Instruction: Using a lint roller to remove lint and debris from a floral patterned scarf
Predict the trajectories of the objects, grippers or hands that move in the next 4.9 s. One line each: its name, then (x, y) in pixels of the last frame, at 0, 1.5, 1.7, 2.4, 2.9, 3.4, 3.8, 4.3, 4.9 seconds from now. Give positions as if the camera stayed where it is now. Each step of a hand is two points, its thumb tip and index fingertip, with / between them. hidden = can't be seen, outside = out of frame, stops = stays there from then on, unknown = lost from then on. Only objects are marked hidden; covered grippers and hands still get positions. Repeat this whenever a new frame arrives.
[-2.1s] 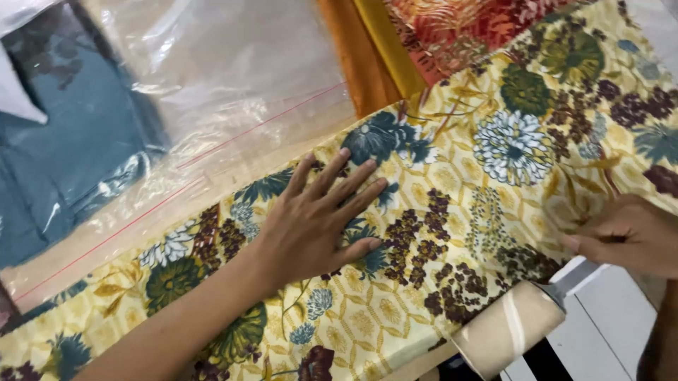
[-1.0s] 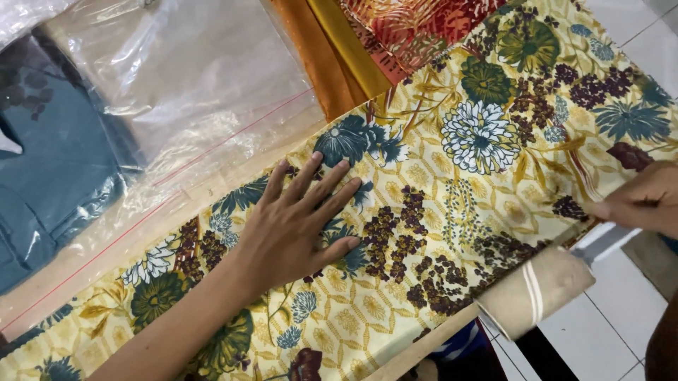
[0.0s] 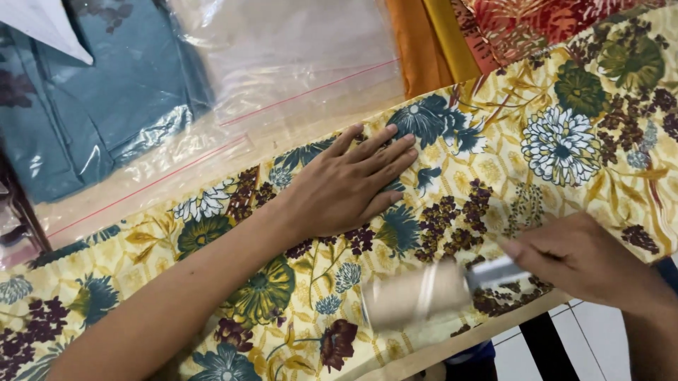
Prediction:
lint roller with gray handle: (434, 291) (396, 328) (434, 342) (374, 215) (365, 207) (366, 200) (351, 136) (347, 121) (381, 131)
left hand: (402, 201)/(420, 150) (400, 202)/(418, 151) (392, 206)/(413, 160) (358, 326)/(390, 307) (360, 324)/(393, 307) (361, 319)/(395, 304) (360, 325)/(394, 307) (364, 325)/(395, 307) (362, 334)/(396, 309)
right hand: (509, 251)/(517, 275) (458, 285)/(477, 300) (485, 293)/(519, 303) (434, 193)/(441, 195) (438, 176)/(450, 178) (436, 180)/(438, 174) (426, 154)/(430, 142) (423, 145)/(430, 130) (458, 134)/(460, 137)

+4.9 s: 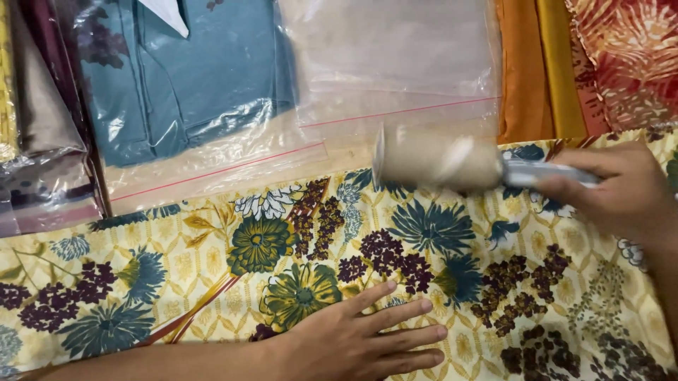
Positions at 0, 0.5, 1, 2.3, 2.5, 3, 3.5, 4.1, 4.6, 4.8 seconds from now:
lint roller with gray handle: (456, 163) (458, 146) (466, 134) (416, 343) (416, 374) outside outside (393, 332) (382, 286) (379, 376)
left hand: (397, 373)/(441, 358) (401, 371)/(442, 359) (400, 380)/(430, 360) (340, 208)/(361, 194) stops
right hand: (547, 189)/(542, 189) (545, 186)/(545, 181) (552, 174)/(553, 161) (500, 356)/(498, 347) (507, 375)/(508, 366) outside outside (478, 365)/(468, 334) (466, 335)/(481, 318) outside/(459, 366)

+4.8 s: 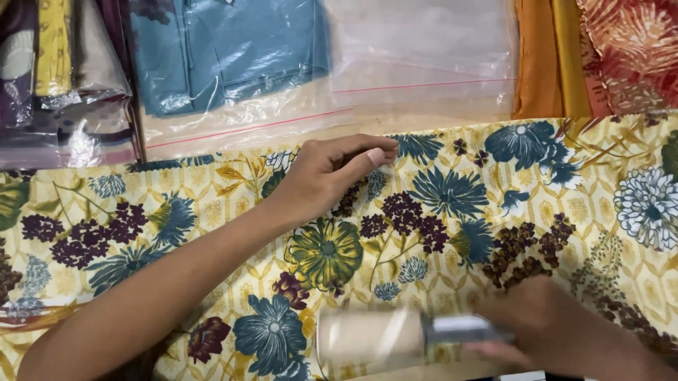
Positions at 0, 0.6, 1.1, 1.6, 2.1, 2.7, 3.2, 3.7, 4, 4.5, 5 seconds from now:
lint roller with gray handle: (391, 336) (392, 302) (400, 281) (397, 294) (404, 282) (406, 254) (407, 276) (403, 159) (393, 186) (405, 154) (408, 135)
left hand: (379, 155)/(397, 148) (380, 156)/(397, 148) (380, 156)/(397, 147) (380, 154)/(397, 147) (374, 146)/(395, 141) (356, 146)/(371, 124) (326, 171)/(342, 155) (280, 188)/(289, 155) (281, 186)/(290, 152) (270, 178)/(288, 151) (272, 182)/(287, 151)
right hand: (473, 340)/(469, 326) (469, 311)/(480, 306) (484, 300)/(496, 298) (492, 316)/(484, 299) (494, 304)/(486, 299) (492, 287)/(489, 277) (500, 291)/(495, 283) (488, 187)/(482, 197) (475, 197)/(469, 200) (484, 180)/(481, 193) (484, 169)/(483, 190)

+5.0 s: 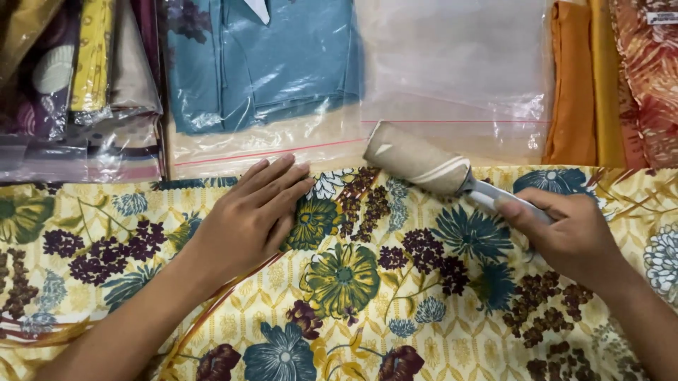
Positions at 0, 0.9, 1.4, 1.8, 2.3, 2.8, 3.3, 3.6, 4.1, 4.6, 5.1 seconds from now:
lint roller with gray handle: (432, 167) (434, 168) (432, 196) (430, 172) (428, 180) (430, 180) (427, 186) (413, 223) (418, 199) (417, 190) (420, 169)
right hand: (510, 212)/(507, 230) (514, 215)/(508, 229) (521, 235)/(511, 241) (508, 219)/(501, 221) (507, 225)/(500, 223) (507, 228)/(502, 222) (506, 235)/(501, 214) (497, 248)/(490, 225) (500, 234)/(498, 215) (503, 232)/(497, 217) (500, 230)/(498, 211)

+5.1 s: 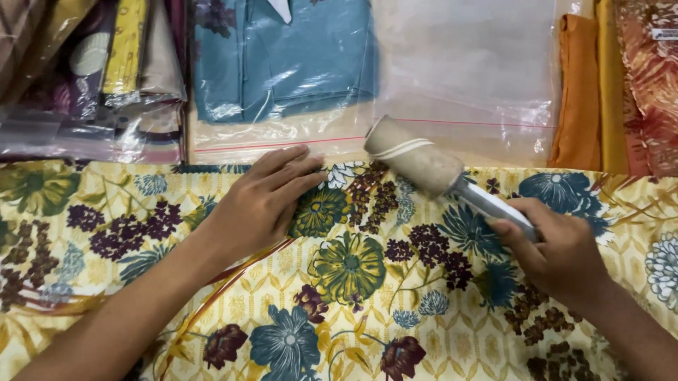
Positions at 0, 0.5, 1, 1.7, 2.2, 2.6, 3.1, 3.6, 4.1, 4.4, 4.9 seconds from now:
lint roller with gray handle: (428, 167) (392, 330) (390, 334) (398, 292) (412, 286) (418, 209) (423, 202) (414, 245) (396, 262) (402, 263) (408, 259)
left hand: (300, 196)/(326, 174) (302, 198)/(316, 192) (310, 195)/(318, 183) (307, 191)/(309, 177) (297, 184)/(278, 204) (299, 187)/(271, 215) (298, 186)/(267, 216) (217, 170)/(298, 174) (207, 165)/(296, 169) stops
right hand: (504, 228)/(502, 211) (483, 328)/(471, 304) (480, 332)/(468, 317) (495, 300)/(475, 279) (508, 288)/(490, 278) (508, 250)/(501, 234) (507, 245)/(499, 234) (511, 261)/(495, 251) (493, 272)/(477, 255) (496, 276)/(482, 255) (500, 273)/(486, 255)

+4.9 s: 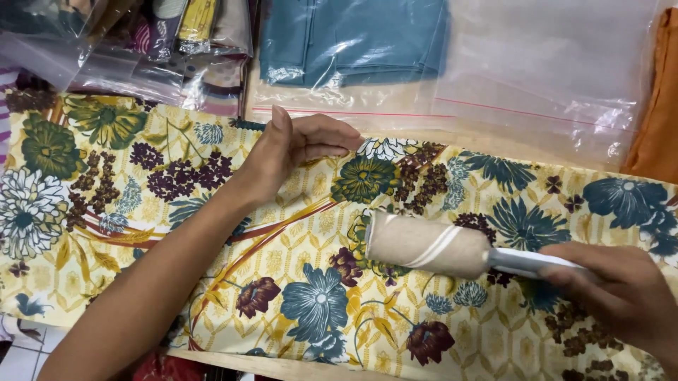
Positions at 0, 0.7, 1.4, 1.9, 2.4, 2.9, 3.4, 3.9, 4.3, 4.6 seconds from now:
lint roller with gray handle: (447, 250) (438, 262) (450, 217) (441, 262) (436, 255) (435, 252) (429, 239) (448, 195) (466, 172) (437, 204)
left hand: (278, 112)/(354, 135) (276, 110)/(355, 134) (279, 110)/(354, 135) (322, 119)/(356, 137) (323, 120)/(356, 137) (341, 155)/(344, 151) (344, 151)/(345, 151) (344, 152)/(353, 146) (346, 219)/(354, 152) (345, 219)/(350, 147)
right hand: (550, 277)/(534, 257) (545, 285)/(529, 261) (552, 262)/(540, 241) (552, 284)/(531, 260) (545, 278)/(523, 260) (540, 276)/(520, 262) (528, 270)/(513, 251) (538, 253)/(531, 226) (546, 236)/(542, 210) (528, 262)/(525, 230)

